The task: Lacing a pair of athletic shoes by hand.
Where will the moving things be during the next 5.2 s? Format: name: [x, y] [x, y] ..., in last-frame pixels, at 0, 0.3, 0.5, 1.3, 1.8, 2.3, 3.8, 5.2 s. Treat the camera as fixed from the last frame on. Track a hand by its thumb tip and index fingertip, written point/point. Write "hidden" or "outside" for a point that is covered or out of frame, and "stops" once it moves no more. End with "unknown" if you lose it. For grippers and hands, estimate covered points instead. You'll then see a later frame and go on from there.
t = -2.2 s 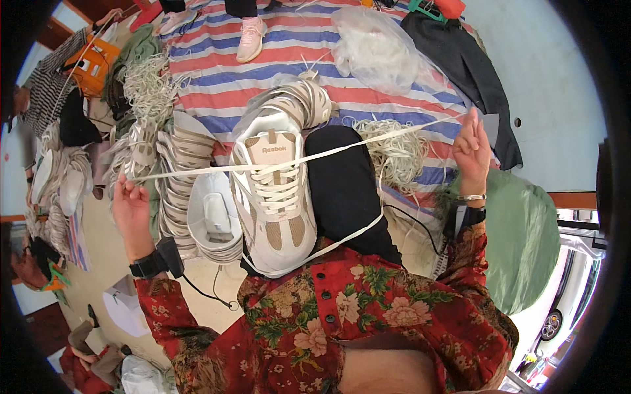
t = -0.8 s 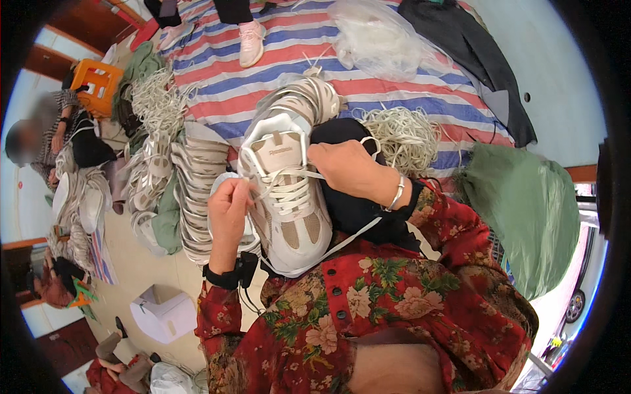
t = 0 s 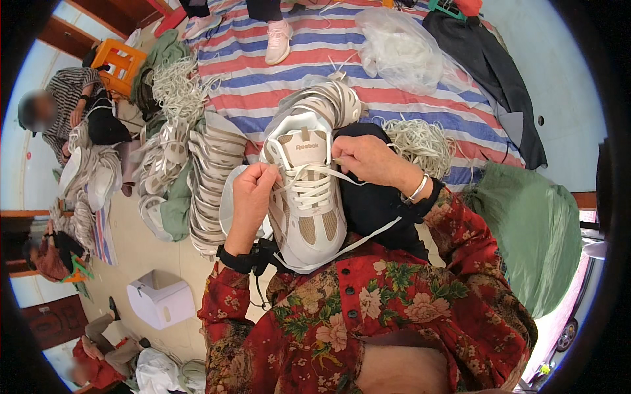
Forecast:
cream flat shoelace: [309, 177] [311, 177] [307, 179] [315, 178] [332, 179] [347, 162] [307, 179] [308, 178]
left hand: [274, 169]/[278, 181] [276, 167]/[272, 163] [274, 168]/[279, 151] [293, 171]/[300, 157] [323, 182]/[315, 174] [325, 179]/[326, 170] [271, 175]/[280, 154] [279, 177]/[283, 169]
right hand: [343, 159]/[341, 158] [341, 160]/[338, 155] [340, 158]/[337, 153] [321, 138]/[323, 138] [325, 138]/[331, 130] [396, 44]/[376, 38] [325, 172]/[330, 166] [327, 112]/[329, 107]

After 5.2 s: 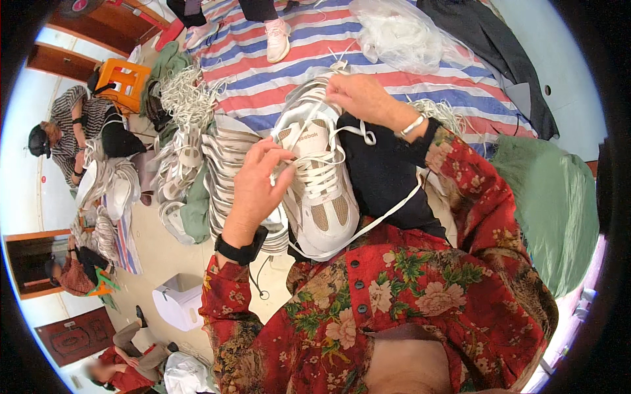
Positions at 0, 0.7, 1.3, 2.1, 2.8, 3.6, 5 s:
laced beige and white Reebok shoe upper: [317, 185] [317, 184] [313, 183] [313, 183] [313, 183] [316, 183] [304, 186]
left hand: [286, 169]/[289, 161] [284, 181]/[283, 174] [254, 143]/[267, 143] [196, 177]/[203, 167] [249, 166]/[256, 165] [283, 149]/[280, 152] [287, 152]/[283, 143]
right hand: [327, 101]/[328, 95] [449, 5]/[451, 6] [444, 42]/[428, 56] [382, 103]/[388, 105] [343, 141]/[346, 140] [348, 138]/[344, 135] [319, 102]/[314, 94]

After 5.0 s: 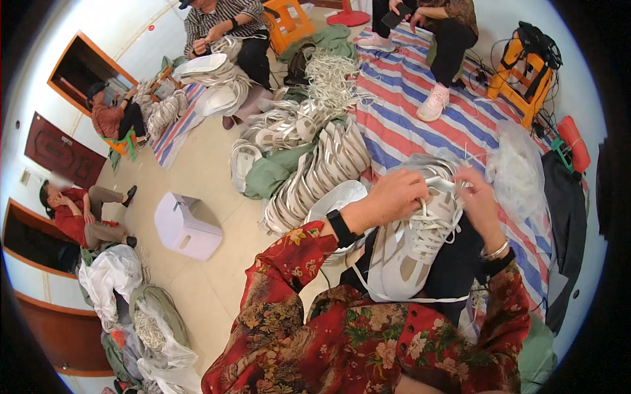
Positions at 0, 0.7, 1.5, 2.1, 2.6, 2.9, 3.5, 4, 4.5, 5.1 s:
laced beige and white Reebok shoe upper: [414, 236] [417, 239] [420, 240] [420, 240] [422, 237] [417, 236] [356, 236] [391, 229] [417, 217] [357, 182]
cream flat shoelace: [432, 227] [423, 226] [425, 226] [426, 225] [425, 225] [417, 224] [347, 229] [387, 210] [413, 218] hidden
nested bunch of laced shoe uppers: hidden hidden hidden hidden hidden hidden [414, 225] hidden hidden [382, 168]
left hand: [419, 203]/[425, 195] [410, 194]/[403, 207] [406, 193]/[398, 209] [408, 197]/[404, 202] [408, 213]/[406, 204] [392, 180]/[392, 177] [298, 188]/[312, 186] [379, 168]/[384, 172] [407, 134]/[424, 150] [366, 220]/[364, 202]
right hand: [461, 188]/[462, 179] [451, 200]/[454, 198] [450, 230]/[452, 230] [469, 223]/[461, 236] [444, 241]/[443, 246] [447, 244]/[443, 245] [475, 259]/[467, 258] [458, 231]/[454, 224] [444, 268]/[451, 224] [444, 244]/[442, 222]

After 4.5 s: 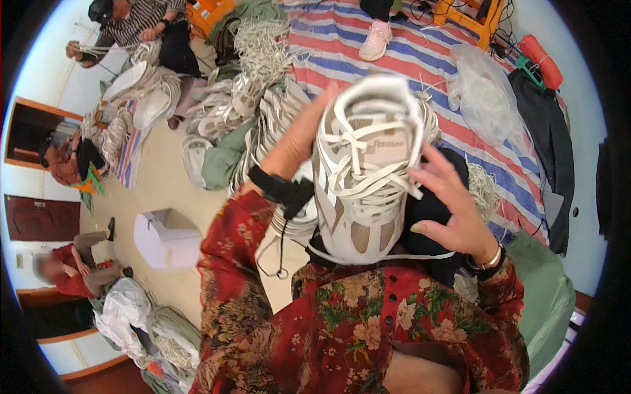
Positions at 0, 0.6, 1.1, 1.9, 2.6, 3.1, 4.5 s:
laced beige and white Reebok shoe upper: [367, 172] [299, 146] [302, 177] hidden hidden hidden hidden
nested bunch of laced shoe uppers: hidden [286, 135] [307, 164] [301, 164] stops
left hand: [332, 80]/[361, 93] [320, 185]/[313, 166] [307, 224]/[303, 207] [369, 120]/[377, 102] [384, 109]/[382, 95] [390, 116]/[392, 96] [426, 145]/[427, 130]
right hand: [415, 225]/[410, 173] [412, 192]/[403, 168] [417, 197]/[418, 182] [473, 227]/[476, 224] [486, 230]/[484, 234] [486, 226]/[486, 230] [489, 223]/[488, 221]

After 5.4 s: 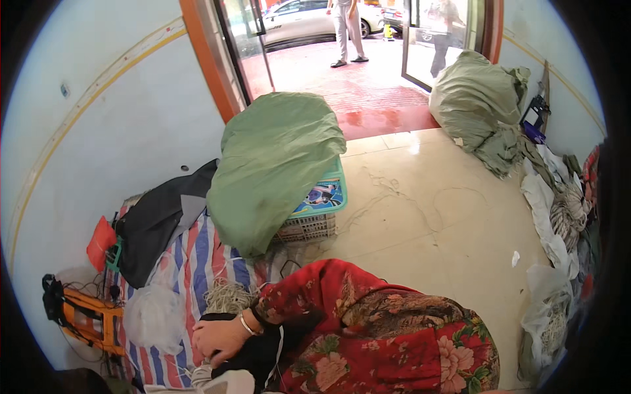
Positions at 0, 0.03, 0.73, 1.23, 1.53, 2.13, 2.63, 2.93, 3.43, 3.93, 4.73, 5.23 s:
unlaced beige and white Reebok shoe uppers: [225, 384] [220, 384] outside outside outside outside outside outside outside outside outside outside
left hand: [220, 361]/[218, 354] [220, 361]/[218, 354] [215, 368]/[215, 357] outside outside outside outside outside outside outside outside outside
right hand: [215, 364]/[213, 361] [210, 365]/[209, 361] outside/[168, 392] outside outside outside outside outside outside outside outside outside

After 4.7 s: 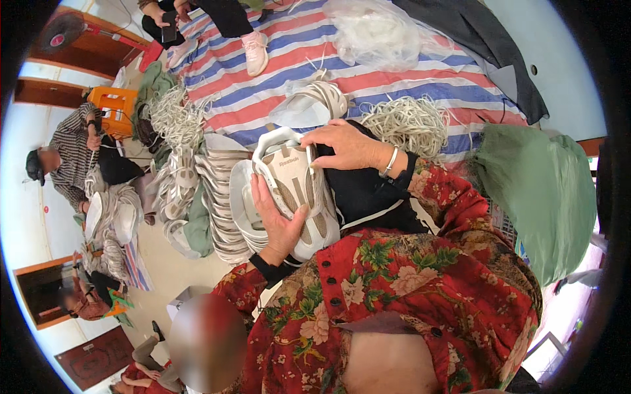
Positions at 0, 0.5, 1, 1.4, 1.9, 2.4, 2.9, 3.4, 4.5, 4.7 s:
cream flat shoelace: [373, 217] [373, 217] [373, 217] [373, 217] [395, 191] [356, 185] [399, 121] [345, 150] [361, 174] [339, 197]
left hand: [304, 207]/[260, 177] [311, 197]/[268, 166] [312, 193]/[268, 167] [300, 194]/[267, 168] [328, 228]/[328, 204] [143, 258]/[152, 263] [117, 216]/[124, 205] [298, 206]/[298, 200] [302, 216]/[301, 215] [320, 215]/[318, 213]
right hand: [318, 167]/[306, 146] [324, 163]/[312, 138] [304, 171]/[284, 155] [319, 194]/[302, 176] [344, 229]/[349, 225] [499, 143]/[484, 144] unknown

